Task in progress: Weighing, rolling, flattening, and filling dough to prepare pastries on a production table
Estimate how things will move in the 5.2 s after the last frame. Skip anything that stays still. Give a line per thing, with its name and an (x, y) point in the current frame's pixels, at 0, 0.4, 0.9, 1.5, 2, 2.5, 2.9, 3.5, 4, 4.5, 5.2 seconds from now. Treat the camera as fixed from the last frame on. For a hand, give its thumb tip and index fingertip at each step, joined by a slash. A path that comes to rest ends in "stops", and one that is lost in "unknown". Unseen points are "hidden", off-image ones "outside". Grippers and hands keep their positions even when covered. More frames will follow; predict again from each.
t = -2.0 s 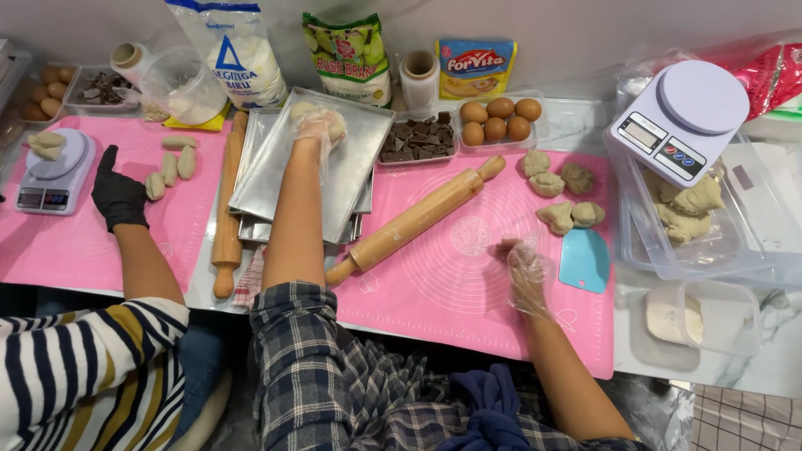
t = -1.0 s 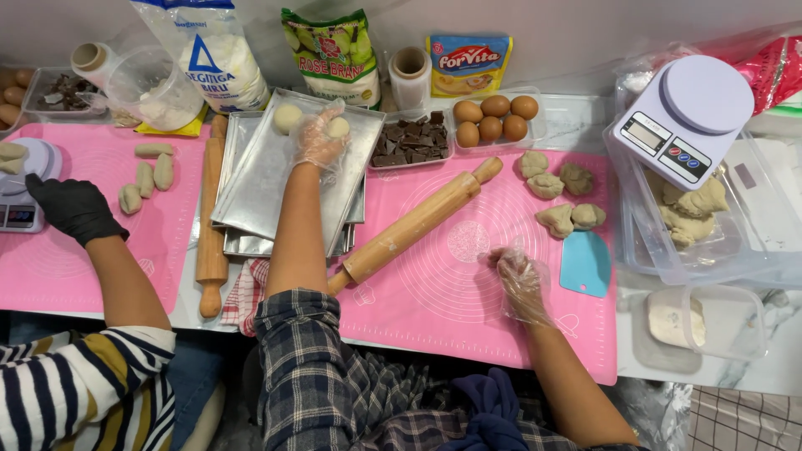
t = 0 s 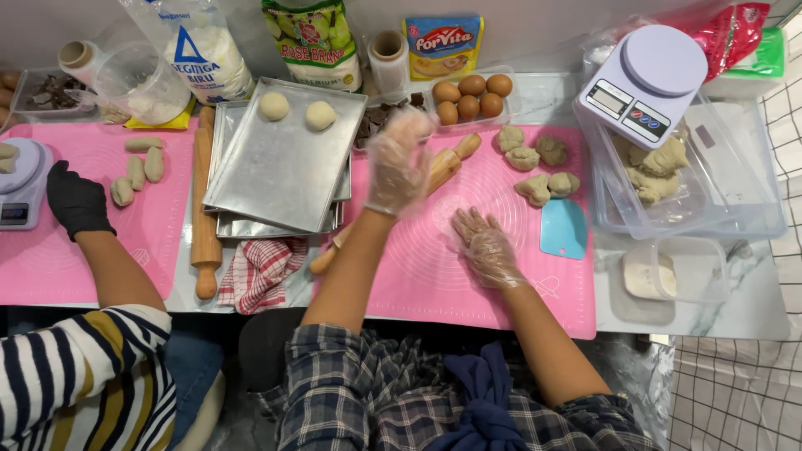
small lump of dough: (534, 189) (534, 189) (534, 189) (534, 189) (534, 189) (534, 189) (534, 189) (534, 189) (534, 189) (533, 190) (520, 238)
left hand: (424, 141)/(431, 120) (467, 250)/(464, 210) (441, 229)/(448, 205) (444, 229)/(446, 204) (441, 229)/(443, 208) (425, 219)/(427, 217) (431, 229)/(438, 221) (430, 227)/(437, 220) (461, 254)/(452, 211) (457, 248)/(450, 210) (454, 245)/(447, 211)
right hand: (458, 248)/(443, 225) (547, 260)/(512, 258) (671, 264)/(667, 263) (689, 290)/(676, 291) (669, 273)/(673, 281) (511, 234)/(517, 231) (455, 265)/(461, 230) (449, 254)/(458, 217) (494, 251)/(492, 218) (530, 196)/(527, 193) (533, 213)/(526, 217)

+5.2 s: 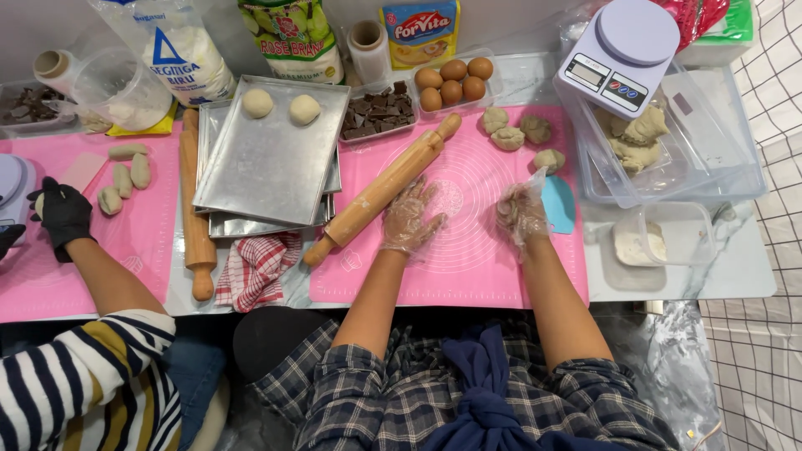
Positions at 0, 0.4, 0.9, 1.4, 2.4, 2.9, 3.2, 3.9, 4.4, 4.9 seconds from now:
small lump of dough: (510, 208) (508, 205) (478, 208) hidden hidden hidden (467, 218) (468, 213) (469, 209) (461, 210)
left hand: (445, 218)/(437, 185) (445, 217)/(438, 185) (444, 217)/(437, 186) (440, 220)/(436, 187) (440, 216)/(435, 188) (441, 217)/(435, 188) (441, 217)/(435, 188) (440, 216)/(436, 188) (445, 225)/(451, 199) (450, 244)/(451, 205)
right hand: (521, 181)/(515, 187) (488, 197)/(496, 209) (472, 209)/(492, 187) (446, 222)/(447, 188) (456, 243)/(461, 216) (454, 224)/(470, 225) (461, 220)/(471, 202) (449, 216)/(470, 216) (459, 226)/(468, 201) (445, 237)/(466, 197)

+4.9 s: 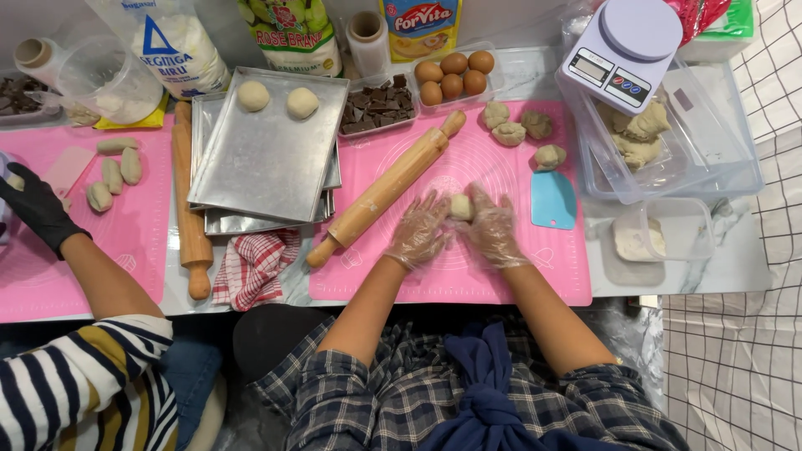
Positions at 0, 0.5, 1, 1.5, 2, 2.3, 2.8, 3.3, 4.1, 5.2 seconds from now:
small lump of dough: (460, 207) (444, 212) (443, 217) (433, 209) (443, 212) (441, 212) (447, 216) (448, 216) (453, 204) (452, 197)
left hand: (449, 241)/(449, 202) (444, 225)/(441, 192) (440, 216)/(451, 191) (433, 205)/(434, 196) (437, 207)/(445, 193) (452, 220)/(449, 193) (440, 200)/(459, 205) (440, 199)/(457, 207) (446, 196)/(456, 181) (448, 191)/(458, 172)
right hand: (444, 233)/(464, 193) (447, 222)/(453, 212) (443, 226)/(446, 208) (442, 210)/(436, 203) (439, 218)/(443, 205) (446, 217)/(452, 209) (449, 213)/(452, 207) (450, 215)/(453, 209) (462, 200)/(464, 197) (450, 208)/(459, 185)

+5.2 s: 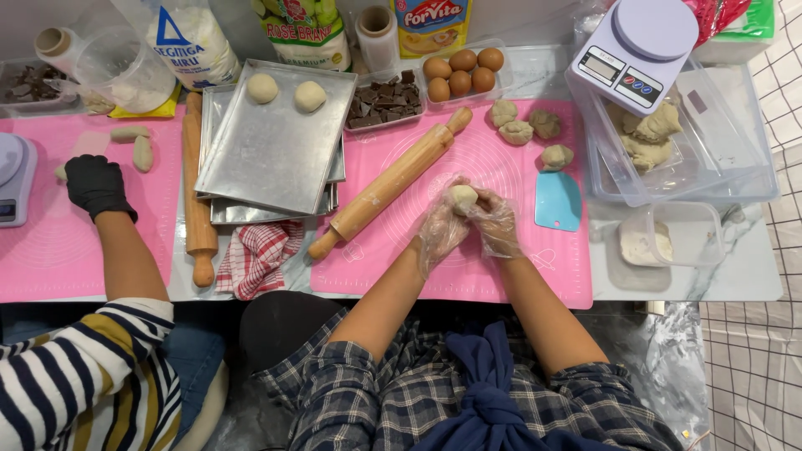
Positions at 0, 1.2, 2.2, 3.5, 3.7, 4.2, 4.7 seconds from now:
left hand: (457, 193)/(468, 173) (450, 191)/(462, 179) (437, 179)/(472, 193) (460, 199)/(465, 178) (463, 201)/(466, 177) (471, 210)/(463, 187) (446, 204)/(459, 195)
right hand: (459, 209)/(469, 186) (454, 208)/(466, 184) (465, 203)/(467, 204) (459, 211)/(462, 196) (450, 214)/(462, 192) (457, 216)/(472, 188) (461, 241)/(477, 192)

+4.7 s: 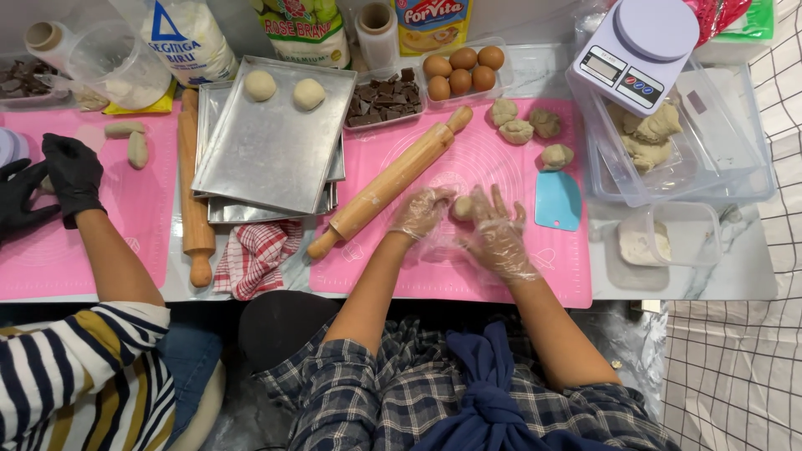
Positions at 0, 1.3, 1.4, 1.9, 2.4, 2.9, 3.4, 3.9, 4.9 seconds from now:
wooden rolling pin: (391, 182) (391, 182) (391, 182) (391, 182) (391, 182) (391, 182) (391, 182) (443, 198) (459, 228)
left hand: (443, 203)/(456, 194) (430, 206)/(436, 181) (431, 204)/(435, 181) (433, 224)/(436, 180) (461, 237)/(470, 204) (433, 214)/(444, 182) (410, 200)/(377, 165) (446, 217)/(435, 194) (443, 230)/(425, 221)
right hand: (458, 240)/(474, 191) (447, 252)/(460, 212) (449, 247)/(459, 210) (444, 243)/(447, 205) (449, 247)/(466, 201) (451, 241)/(457, 202) (518, 215)/(548, 187) (514, 201)/(527, 176) (495, 230)/(506, 208)

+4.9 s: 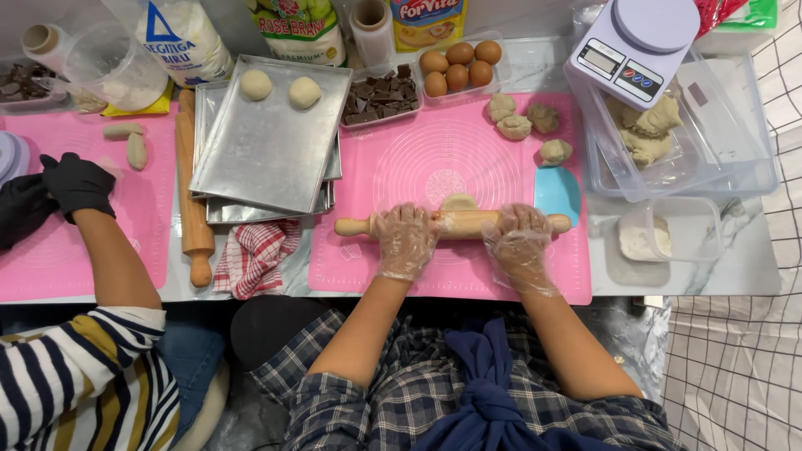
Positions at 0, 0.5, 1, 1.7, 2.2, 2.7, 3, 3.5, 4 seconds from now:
wooden rolling pin: (454, 225) (453, 198) (452, 202) (452, 202) (451, 195) (454, 189) (457, 180) (454, 175) (445, 154)
left hand: (437, 228)/(420, 219) (438, 173)/(423, 183) (440, 186)/(419, 195) (433, 193)/(418, 192) (432, 227)/(422, 200) (427, 212)/(431, 177) (426, 208)/(432, 161) (432, 209)/(418, 178) (422, 197)/(407, 166)
right hand: (492, 227)/(503, 204) (484, 182)/(504, 184) (481, 194)/(502, 197) (484, 190)/(505, 190) (493, 181)/(504, 185) (488, 191)/(497, 168) (456, 214)/(464, 207) (470, 214)/(483, 191) (452, 196)/(462, 177)

